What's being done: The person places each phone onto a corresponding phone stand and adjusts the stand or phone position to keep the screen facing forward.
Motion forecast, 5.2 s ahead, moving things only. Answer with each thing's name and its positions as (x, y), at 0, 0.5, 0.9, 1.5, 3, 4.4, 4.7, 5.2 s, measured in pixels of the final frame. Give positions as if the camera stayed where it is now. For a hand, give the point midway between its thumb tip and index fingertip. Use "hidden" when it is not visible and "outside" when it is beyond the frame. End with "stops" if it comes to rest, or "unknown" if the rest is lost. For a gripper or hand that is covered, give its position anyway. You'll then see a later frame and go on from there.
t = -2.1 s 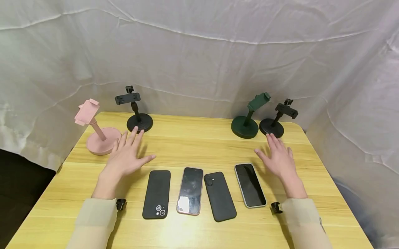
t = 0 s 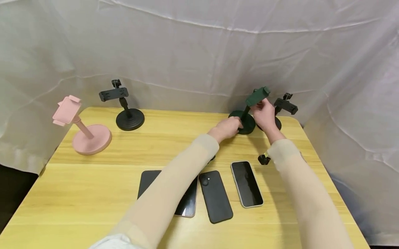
dark green phone stand: (247, 111) (243, 111) (229, 112) (212, 111) stops
left hand: (242, 130) (234, 131) (222, 132) (207, 131) (204, 99) (208, 100) stops
right hand: (253, 102) (250, 102) (236, 103) (217, 102) (225, 86) (223, 89) stops

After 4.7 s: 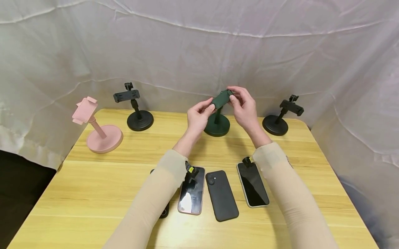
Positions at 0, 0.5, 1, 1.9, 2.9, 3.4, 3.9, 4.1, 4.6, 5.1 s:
left hand: (215, 102) (215, 102) (215, 101) (216, 98) (218, 94) stops
right hand: (230, 92) (230, 93) (232, 95) (234, 98) (234, 101) (233, 100) (241, 106) (244, 113) (247, 142) (249, 167)

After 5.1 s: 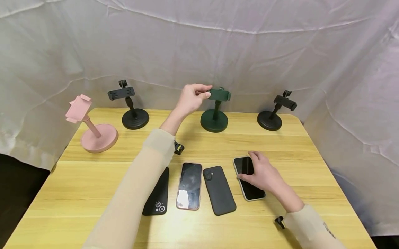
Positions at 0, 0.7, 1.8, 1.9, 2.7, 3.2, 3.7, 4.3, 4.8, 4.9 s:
dark green phone stand: (216, 109) (216, 109) (218, 109) (218, 108) (218, 98) (217, 95) stops
phone in a white case: (249, 178) (249, 178) (227, 139) (226, 136) (226, 120) (226, 120) (223, 119) (220, 118) (216, 124) (216, 124)
left hand: (212, 90) (212, 90) (213, 91) (213, 91) (212, 90) (205, 87) (211, 107) (211, 110) (208, 111) (208, 111)
right hand: (245, 163) (244, 165) (225, 131) (224, 128) (224, 113) (224, 113) (221, 113) (219, 112) (225, 113) (225, 114)

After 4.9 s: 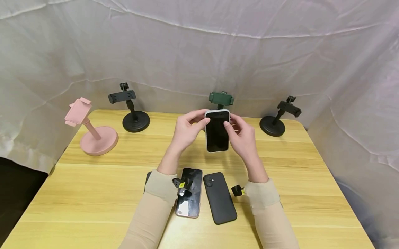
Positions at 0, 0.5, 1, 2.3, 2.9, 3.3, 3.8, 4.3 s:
dark green phone stand: (221, 103) (221, 103) (221, 103) (221, 103) (221, 103) (221, 103) (219, 114) (217, 114)
phone in a white case: (218, 130) (217, 129) (220, 122) (227, 115) (233, 106) (240, 90) (242, 73) (235, 76)
left hand: (210, 116) (210, 114) (212, 117) (212, 116) (213, 110) (210, 97) (212, 94) (214, 94)
right hand: (227, 119) (227, 121) (233, 117) (229, 118) (236, 109) (244, 93) (245, 76) (240, 78)

